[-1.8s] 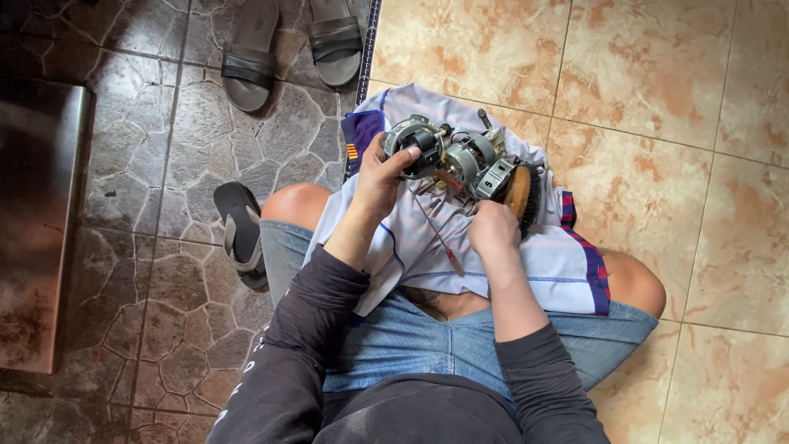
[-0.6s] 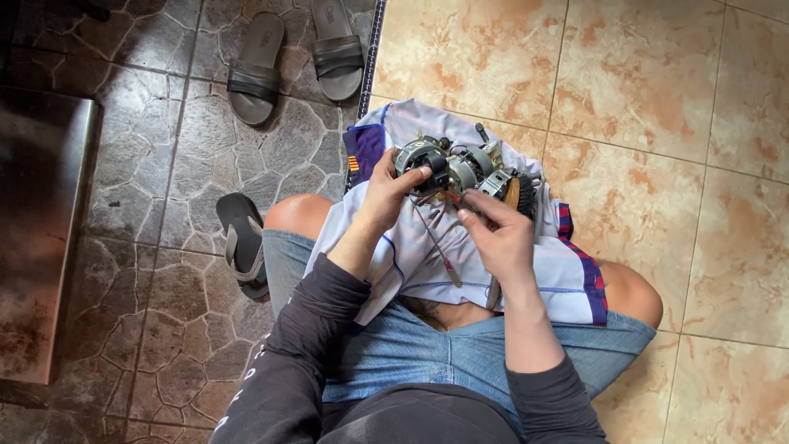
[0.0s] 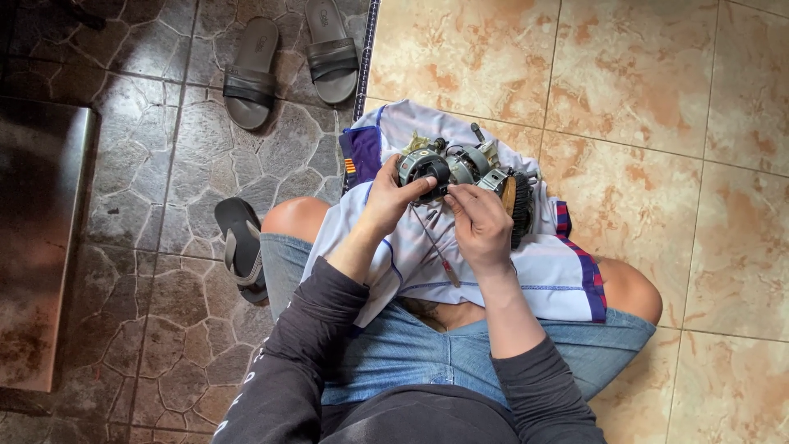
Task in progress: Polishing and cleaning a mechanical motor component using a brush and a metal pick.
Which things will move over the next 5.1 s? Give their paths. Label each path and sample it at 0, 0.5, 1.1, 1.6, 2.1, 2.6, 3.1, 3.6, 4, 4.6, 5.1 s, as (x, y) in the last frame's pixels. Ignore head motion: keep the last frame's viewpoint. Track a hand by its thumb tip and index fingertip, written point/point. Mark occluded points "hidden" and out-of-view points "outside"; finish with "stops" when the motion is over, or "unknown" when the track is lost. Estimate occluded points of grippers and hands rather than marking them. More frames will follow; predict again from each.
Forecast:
round metal motor housing with black cap: (423, 173) (425, 173) (422, 176) (421, 179) (421, 170) (422, 171) (419, 167) (413, 165) stops
long thin screwdriver with red-trimmed handle: (436, 248) (436, 248) (436, 248) (436, 248) (436, 248) (436, 248) (436, 248) (429, 234) (479, 241) (494, 232) (485, 233)
left hand: (438, 183)/(423, 168) (438, 184)/(422, 168) (439, 182)/(423, 168) (439, 192)/(420, 171) (426, 184)/(422, 161) (427, 184)/(423, 160) (434, 181)/(416, 159) (431, 179)/(411, 156) (430, 172)/(406, 155) (435, 175)/(410, 156) (435, 178)/(412, 157)
right hand: (447, 191)/(447, 186) (443, 193)/(447, 188) (434, 195)/(442, 185) (431, 196)/(438, 190) outside outside outside (445, 255)/(448, 248) (496, 253)/(487, 245) (517, 263)/(506, 248) (504, 259)/(495, 244)

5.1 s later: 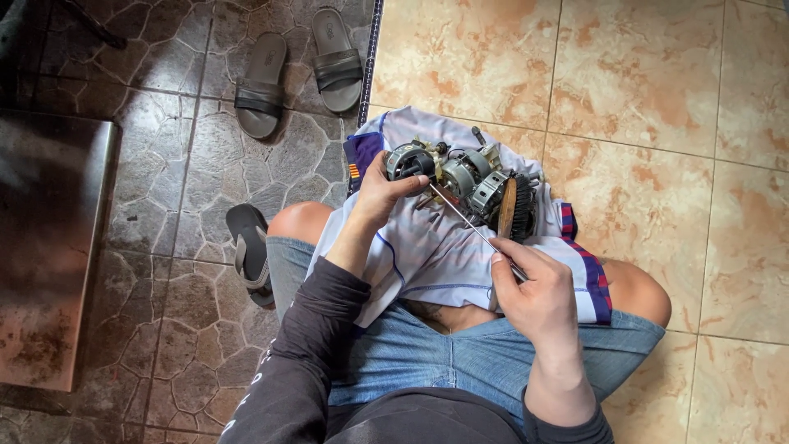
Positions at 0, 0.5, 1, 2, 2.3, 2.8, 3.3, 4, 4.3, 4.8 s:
right hand: (499, 257)/(488, 243) (494, 256)/(485, 241) (493, 249)/(495, 238) (490, 247)/(503, 254) (489, 253)/(498, 248) (492, 252)/(505, 242) (492, 252)/(501, 253) (489, 248)/(501, 250) (492, 249)/(506, 246) (494, 248)/(500, 239)

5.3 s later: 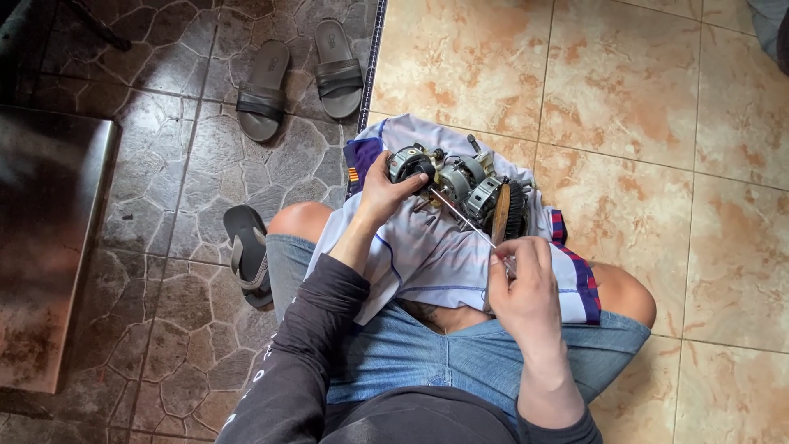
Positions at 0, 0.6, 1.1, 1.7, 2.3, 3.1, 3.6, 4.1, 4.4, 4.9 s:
round metal motor housing with black cap: (411, 168) (410, 166) (408, 165) (411, 166) (405, 164) (409, 166) (407, 157) (410, 142) (411, 158) (408, 164)
long thin screwdriver with red-trimmed handle: (477, 231) (477, 226) (477, 225) (479, 227) (473, 224) (476, 224) (479, 229) (495, 223) (484, 221) (484, 226)
left hand: (430, 175)/(410, 166) (428, 173)/(408, 164) (428, 174)/(407, 163) (430, 174)/(410, 165) (427, 172)/(405, 162) (427, 173)/(406, 165) (427, 165)/(406, 151) (411, 130)/(410, 130) (425, 162)/(410, 160) (431, 176)/(405, 165)
right hand: (494, 259)/(496, 252) (496, 246)/(500, 230) (493, 248)/(504, 243) (495, 249)/(504, 240) (485, 252)/(507, 222) (498, 249)/(506, 240) (497, 250)/(503, 245) (513, 243)/(516, 236) (508, 248)/(522, 243) (510, 244)/(517, 251)

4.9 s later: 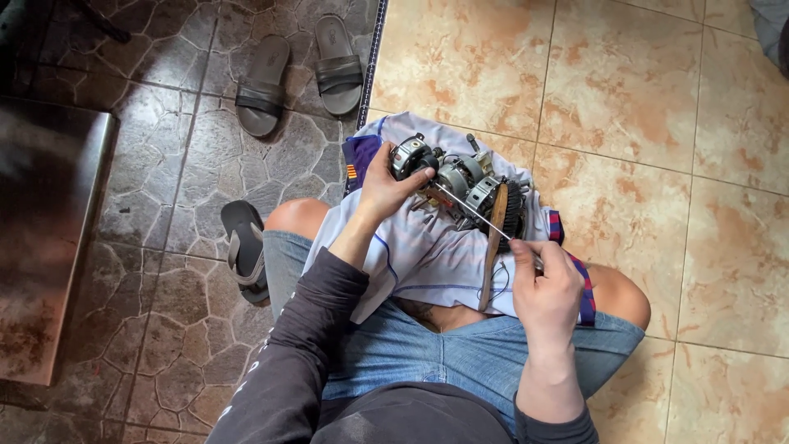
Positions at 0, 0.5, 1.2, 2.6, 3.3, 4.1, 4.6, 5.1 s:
round metal motor housing with black cap: (413, 159) (412, 161) (415, 163) (412, 159) (411, 164) (423, 166) (439, 175) (435, 171)
long thin screwdriver with red-trimmed handle: (488, 223) (484, 226) (476, 233) (485, 224) (477, 229) (520, 163) (502, 172) (495, 168)
left hand: (435, 172)/(409, 161) (432, 174)/(405, 161) (437, 178)/(412, 163) (426, 169)/(405, 158) (430, 177)/(405, 162) (441, 184)/(421, 165) (442, 206)/(433, 181) (440, 199)/(428, 172)
right hand: (514, 242)/(520, 250) (505, 251)/(516, 242) (489, 265)/(508, 250) (512, 245)/(511, 248) (497, 263)/(508, 244) (467, 218)/(489, 226) (459, 194)/(477, 205) (457, 192)/(468, 193)

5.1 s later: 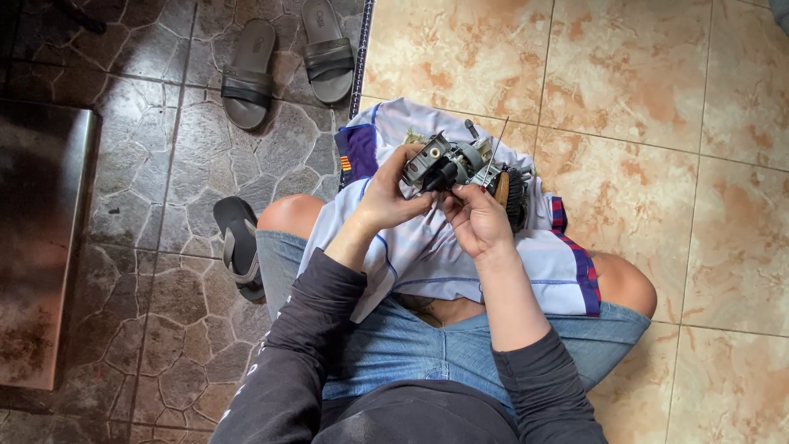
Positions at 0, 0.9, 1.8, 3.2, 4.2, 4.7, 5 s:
round metal motor housing with black cap: (430, 166) (430, 167) (435, 169) (427, 162) (434, 149) (403, 131) (389, 122)
long thin screwdriver with red-trimmed handle: (493, 160) (509, 159) (515, 164) (548, 171) (461, 177) (453, 186) (470, 126)
left hand: (436, 198)/(423, 169) (436, 198)/(424, 173) (439, 203)/(425, 178) (442, 192)/(421, 162) (419, 162)/(426, 169) (412, 154)/(400, 160) (404, 148)/(390, 157)
right hand: (454, 186)/(465, 188) (456, 184)/(475, 194) (457, 188)/(481, 192) (464, 185)/(502, 191) (435, 234)/(449, 224) (434, 217)/(451, 221) (461, 163)/(459, 162)

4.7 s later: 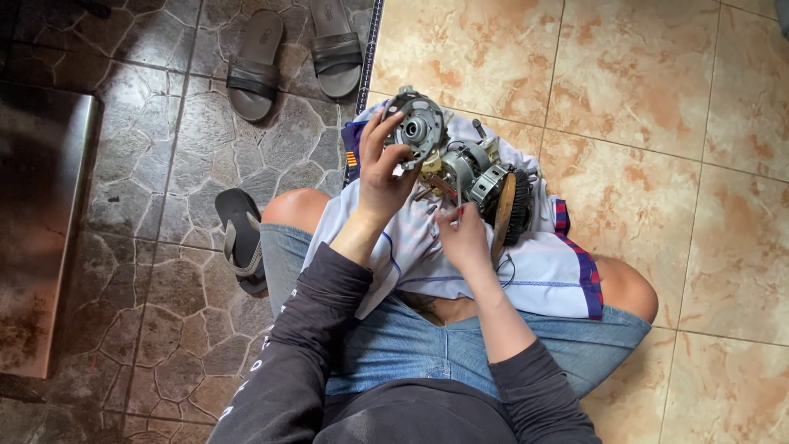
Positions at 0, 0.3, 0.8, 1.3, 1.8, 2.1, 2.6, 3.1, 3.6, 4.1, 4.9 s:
round metal motor housing with black cap: (413, 127) (399, 117) (394, 114) (399, 115) (406, 118) (453, 159) (496, 167) (500, 167) (477, 165) (423, 153) (424, 165)
long thin screwdriver with red-trimmed handle: (457, 185) (477, 126) (467, 112) (473, 102) (470, 118) (512, 125) (568, 121) (574, 126) (545, 118) (430, 115) (447, 122)
cream plastic gearbox: (432, 166) (432, 166) (428, 146) (434, 146) (436, 153) (435, 152) (432, 150) (430, 147) (414, 132) (392, 123) (412, 130)
left hand: (421, 151)/(409, 156) (413, 144)/(399, 152) (412, 142)/(393, 147) (414, 148)/(393, 141) (414, 153)/(395, 136) (437, 194)/(448, 169) (424, 176)/(416, 155) (411, 142)/(416, 120) (391, 132)/(391, 116) (372, 123)/(385, 105) (399, 139)/(402, 105)
right hand: (438, 215)/(454, 220) (467, 162)/(465, 161) (449, 155)/(458, 152) (455, 151)/(462, 146) (451, 164)/(463, 162) (454, 146)/(481, 150) (507, 162)/(529, 160) (511, 165)/(533, 166) (490, 158)/(509, 160) (403, 168)/(429, 157) (417, 154)/(428, 163)

